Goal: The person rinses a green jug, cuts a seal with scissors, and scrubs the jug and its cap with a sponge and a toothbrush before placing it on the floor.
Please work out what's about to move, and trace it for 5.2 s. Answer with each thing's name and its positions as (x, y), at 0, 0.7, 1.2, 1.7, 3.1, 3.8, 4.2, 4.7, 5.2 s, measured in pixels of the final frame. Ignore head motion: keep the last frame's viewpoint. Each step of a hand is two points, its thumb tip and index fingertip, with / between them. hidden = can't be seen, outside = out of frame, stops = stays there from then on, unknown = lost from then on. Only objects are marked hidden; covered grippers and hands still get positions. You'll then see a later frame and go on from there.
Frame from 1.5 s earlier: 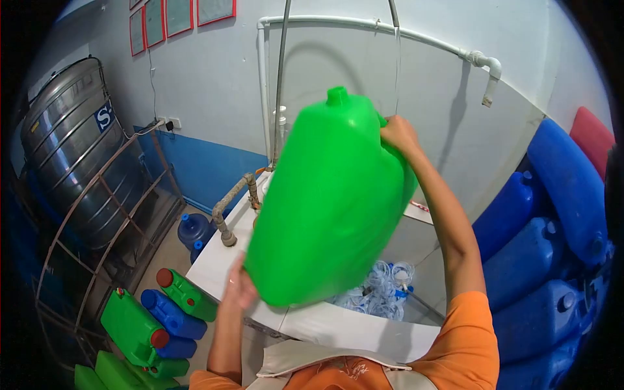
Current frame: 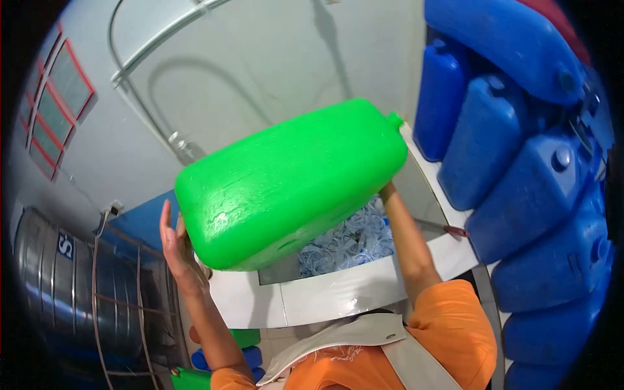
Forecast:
green plastic jug: (291, 185) (364, 164) (335, 201) (314, 215) (314, 218) (262, 184) (248, 195) (237, 207) (218, 209)
left hand: (166, 228)/(179, 201) (387, 120)/(364, 82) (301, 180)/(286, 161) (296, 209)/(288, 207) (301, 194)/(305, 197) (247, 259)/(267, 251) (225, 281)/(242, 269) (205, 290)/(222, 276) (182, 296)/(195, 283)
right hand: (372, 146)/(359, 147) (382, 180)/(368, 180) (353, 159)/(358, 144) (299, 162)/(298, 161) (304, 196)/(288, 178) (228, 97)/(235, 84) (239, 98)/(249, 89) (236, 111)/(247, 101) (236, 105)/(252, 97)

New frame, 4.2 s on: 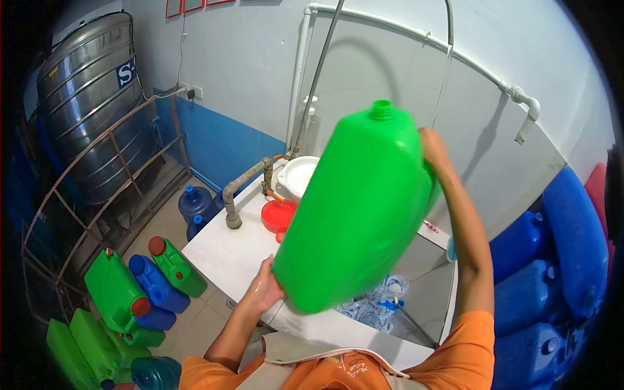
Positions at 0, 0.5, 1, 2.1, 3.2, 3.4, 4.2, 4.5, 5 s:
green plastic jug: (356, 210) (345, 211) (333, 200) (401, 229) (447, 255) (445, 255) stops
left hand: (268, 253)/(287, 254) (247, 246)/(269, 246) (224, 231)/(242, 231) (371, 192)/(359, 163) (270, 167)/(271, 163) (270, 168)/(271, 164) (271, 169)/(272, 166) (272, 170)/(270, 167) (281, 178)/(274, 170)
right hand: (410, 136)/(418, 136) (403, 144)/(412, 144) (409, 140)/(420, 146) (446, 250)/(438, 243) (413, 276)/(405, 267) (413, 277)/(405, 267) unknown

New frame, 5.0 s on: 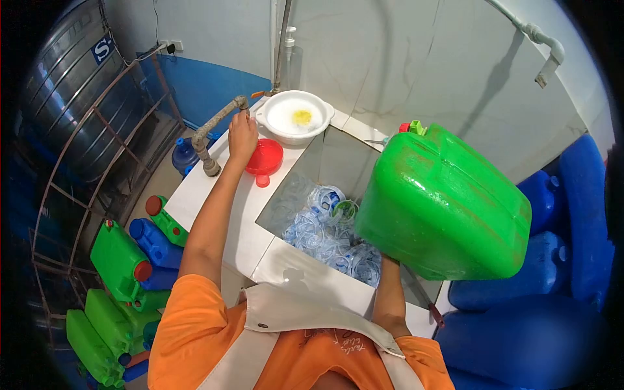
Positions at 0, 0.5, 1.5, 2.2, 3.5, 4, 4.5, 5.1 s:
green plastic jug: (444, 205) (454, 193) (409, 203) (399, 243) (396, 242) (391, 238) (395, 245) (395, 250)
small red cap: (262, 180) (262, 180) hidden (315, 163) (353, 185) (350, 205) (360, 212) (366, 223)
left hand: (253, 116)/(246, 109) (273, 114)/(271, 117) (261, 186)/(270, 175) (322, 164)/(321, 164) (359, 184)/(360, 185) (359, 209)/(350, 199) (369, 223)/(372, 211) (376, 231)/(383, 217)
right hand: (405, 227)/(398, 215) (415, 223)/(409, 210) (453, 246)/(454, 235) (427, 246)/(439, 228) (402, 239)/(406, 222) (395, 230)/(400, 216) (399, 239)/(404, 225) (400, 250)/(405, 235)

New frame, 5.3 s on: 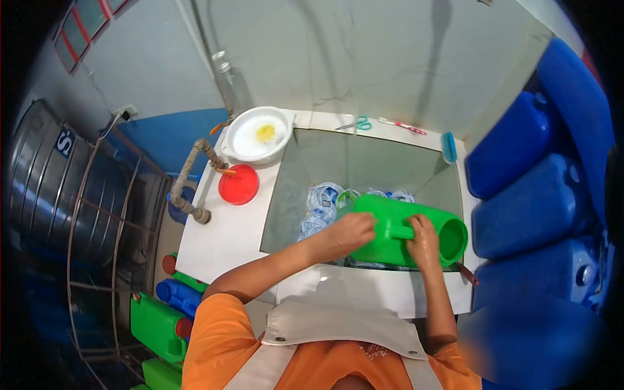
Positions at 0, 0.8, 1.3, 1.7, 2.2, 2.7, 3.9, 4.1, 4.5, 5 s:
green plastic jug: (405, 232) (398, 237) (398, 237) (398, 237) (398, 237) (398, 237) (398, 239) (366, 234) (352, 225) (374, 224)
small red cap: (364, 222) (379, 239) (379, 239) (379, 239) (379, 239) (379, 239) (361, 236) (307, 231) (290, 225) (323, 217)
large red lid: (238, 184) (334, 166) (351, 151) (342, 153) (349, 146) (348, 157) (356, 128) (356, 125) (420, 148) (416, 217)
left hand: (363, 240)/(367, 227) (334, 155)/(330, 155) (355, 125)/(354, 134) (346, 129)/(349, 134) (344, 167)/(348, 164) (349, 135)/(353, 138) (403, 245)/(403, 244) (357, 239)/(358, 225) (339, 222)/(334, 213) (374, 218)/(373, 211)
right hand: (411, 235)/(409, 219) (349, 115)/(347, 122) (351, 114)/(349, 119) (351, 109)/(350, 114) (352, 106)/(349, 109) (350, 108)/(345, 113) (353, 148)/(349, 143) (354, 147)/(348, 140) (435, 132)/(436, 132) (401, 216)/(406, 190)

